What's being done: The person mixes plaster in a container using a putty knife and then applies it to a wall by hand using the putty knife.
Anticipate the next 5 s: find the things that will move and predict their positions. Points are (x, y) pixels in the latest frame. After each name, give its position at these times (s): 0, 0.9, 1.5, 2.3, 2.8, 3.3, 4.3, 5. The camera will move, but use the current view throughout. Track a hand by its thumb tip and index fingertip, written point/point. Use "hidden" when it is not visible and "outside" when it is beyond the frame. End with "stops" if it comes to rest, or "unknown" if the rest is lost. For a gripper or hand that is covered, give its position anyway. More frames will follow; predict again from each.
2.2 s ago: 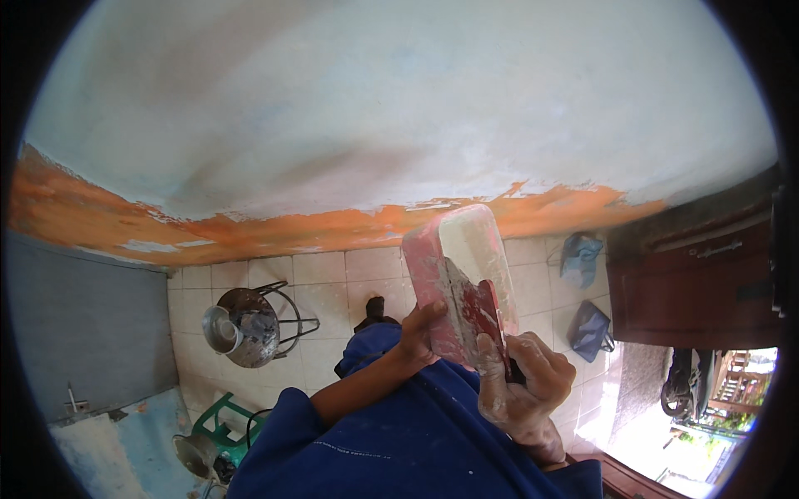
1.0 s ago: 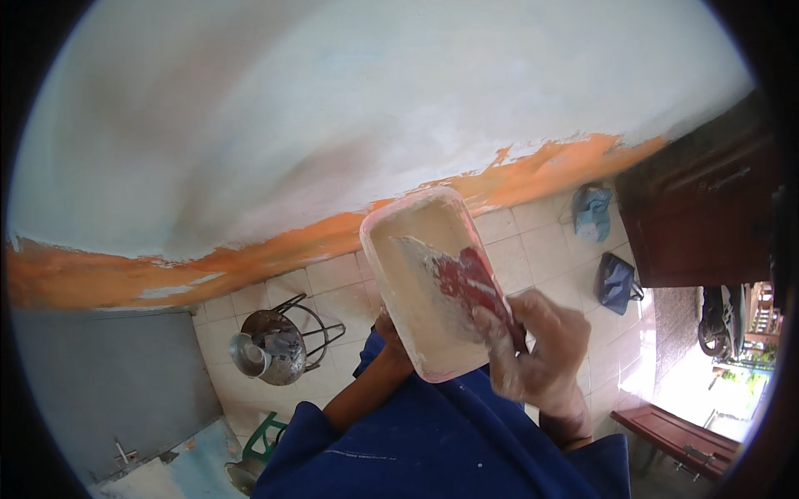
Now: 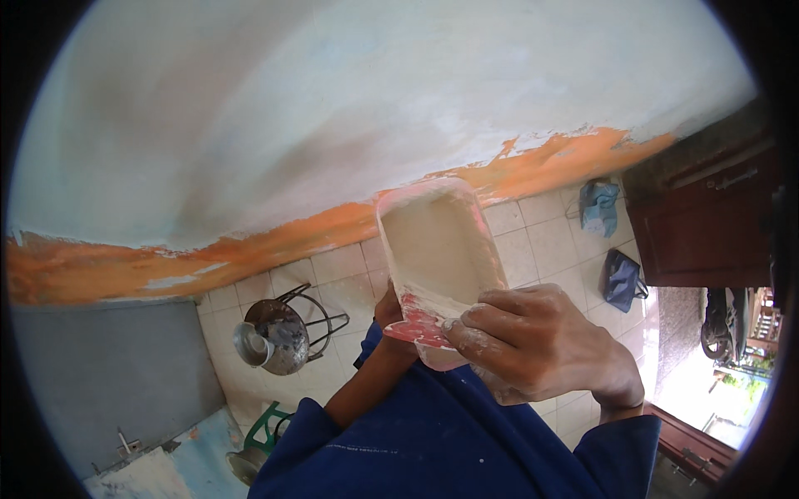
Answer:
red putty knife: (427, 323) (499, 266) (429, 287) (408, 294) (429, 282) (409, 289) (448, 279) (455, 267)
right hand: (481, 360)/(460, 339) (525, 269)/(525, 257) (457, 302)/(469, 284) (418, 306)/(430, 301) (446, 296)/(460, 296) (421, 305)/(433, 300) (455, 308)/(466, 296) (461, 296)/(472, 284)

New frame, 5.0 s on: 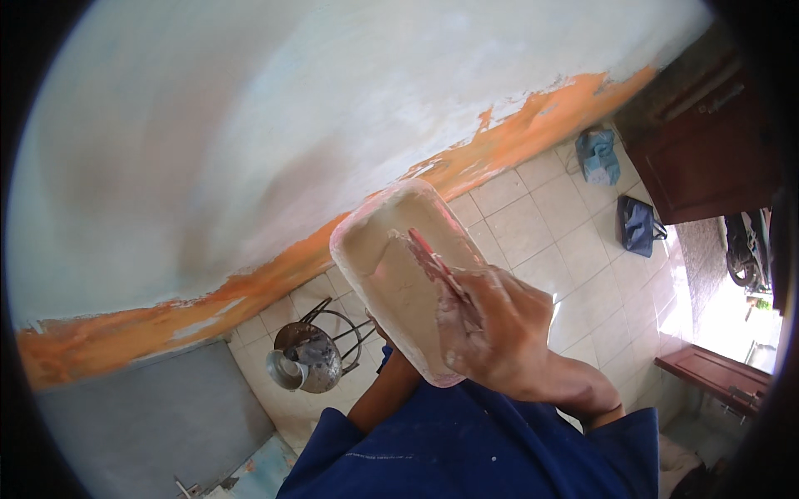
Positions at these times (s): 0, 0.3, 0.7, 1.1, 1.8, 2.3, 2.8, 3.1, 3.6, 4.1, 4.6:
pink plastic plaster container: hidden hidden hidden (423, 272) (427, 266) (424, 266) hidden hidden hidden (435, 264) (442, 258)
red putty knife: (433, 268) (448, 264) (431, 271) (428, 277) (422, 276) (426, 271) (429, 270) (414, 283) (445, 257) (424, 284) (426, 284)
right hand: (447, 296)/(455, 283) (466, 297)/(469, 285) (440, 293)/(458, 289) (443, 296)/(449, 283) (437, 291)/(447, 286) (437, 291)/(446, 283) (435, 289)/(449, 282) (427, 300)/(439, 291) (444, 291)/(453, 283) (439, 303)/(447, 296) (443, 308)/(455, 301)

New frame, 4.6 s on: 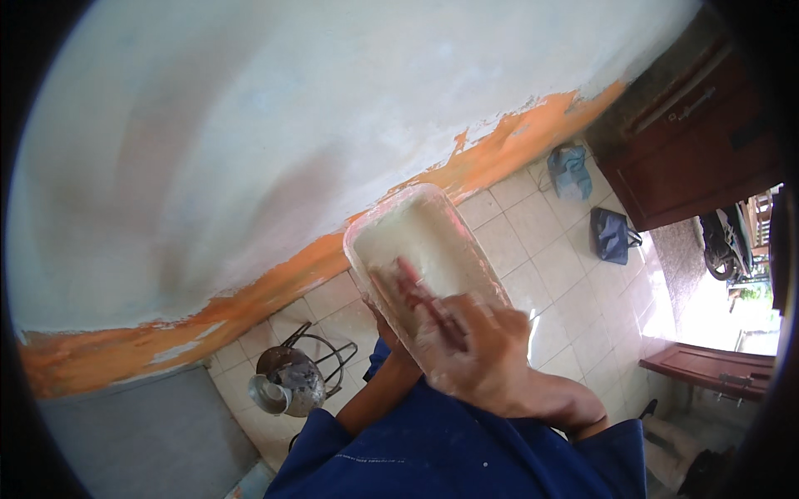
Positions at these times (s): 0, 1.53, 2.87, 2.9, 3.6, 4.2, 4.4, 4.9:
red putty knife: (416, 294) (456, 249) (452, 260) (443, 253) (434, 248) (439, 290) (450, 256) (449, 257)
left hand: (365, 297)/(395, 259) (372, 287)/(406, 249) (367, 298)/(408, 255) (366, 299)/(407, 254) (367, 298)/(414, 254) (366, 295)/(409, 253) stops
right hand: (433, 316)/(444, 308) (465, 282)/(480, 266) (458, 300)/(464, 282) (457, 301)/(462, 284) (443, 294)/(442, 284) (446, 314)/(456, 298) (459, 273)/(478, 277) (455, 279)/(470, 278)

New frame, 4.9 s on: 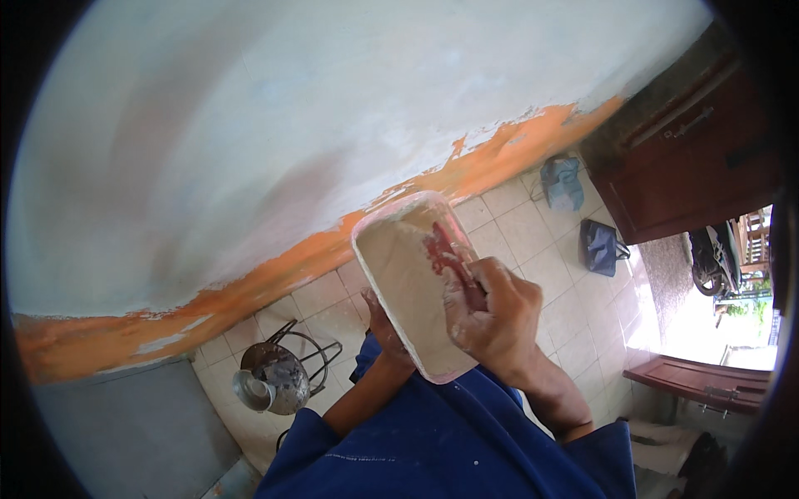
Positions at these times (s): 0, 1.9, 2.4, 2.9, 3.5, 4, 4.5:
red putty knife: (447, 258) (432, 284) (402, 307) (453, 281) (464, 275) (455, 264) (432, 264)
right hand: (452, 280)/(466, 279) (444, 335)/(447, 287) (434, 342)/(436, 304) (464, 313)/(473, 294) (476, 296)/(482, 284) (459, 298)/(473, 286) (455, 303)/(455, 269)

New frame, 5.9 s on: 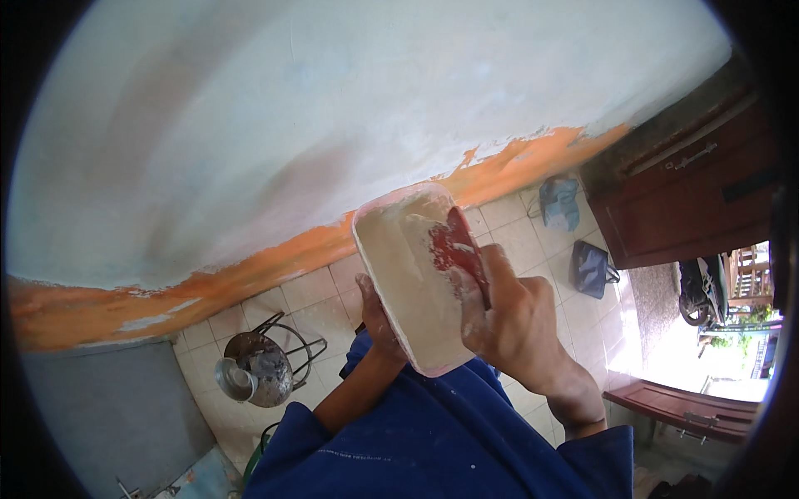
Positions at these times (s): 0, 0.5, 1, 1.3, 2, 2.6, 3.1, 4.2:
pink plastic plaster container: (421, 278) (421, 271) (403, 267) (391, 258) (485, 242) (522, 228) (556, 197) (582, 157)
red putty knife: (454, 252) (473, 253) (460, 272) (450, 263) (527, 221) (561, 204) (619, 151) (682, 34)
left hand: (352, 281)/(403, 245) (361, 267)/(410, 239) (344, 262)/(391, 239) (339, 257)/(381, 233) (449, 260)/(468, 212) (494, 228)/(509, 193) (525, 206)/(536, 169) (551, 168)/(567, 130)
right hand: (458, 297)/(467, 262) (488, 281)/(500, 271) (464, 291)/(479, 273) (466, 290)/(482, 282) (530, 244)/(547, 233) (581, 208)/(567, 199) (633, 171)/(624, 152) (690, 60)/(680, 36)

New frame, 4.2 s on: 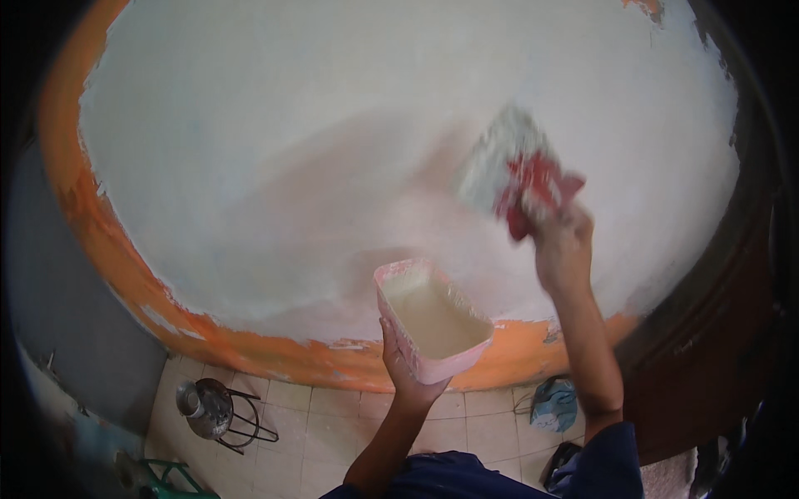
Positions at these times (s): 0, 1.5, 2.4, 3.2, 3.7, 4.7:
pink plastic plaster container: (431, 321) (367, 361) (350, 375) (341, 381) (334, 377) (357, 381)
red putty knife: (519, 175) (439, 162) (445, 135) (525, 130) (518, 123) (495, 214)
left hand: (387, 321)/(423, 299) (333, 358)/(361, 337) (316, 376)/(340, 351) (312, 381)/(334, 362) (307, 379)/(325, 361) (328, 386)/(346, 365)
right hand: (529, 201)/(524, 179) (471, 172)/(464, 167) (470, 171)/(458, 150) (542, 124)/(538, 126) (533, 161)/(522, 129) (510, 243)/(498, 216)

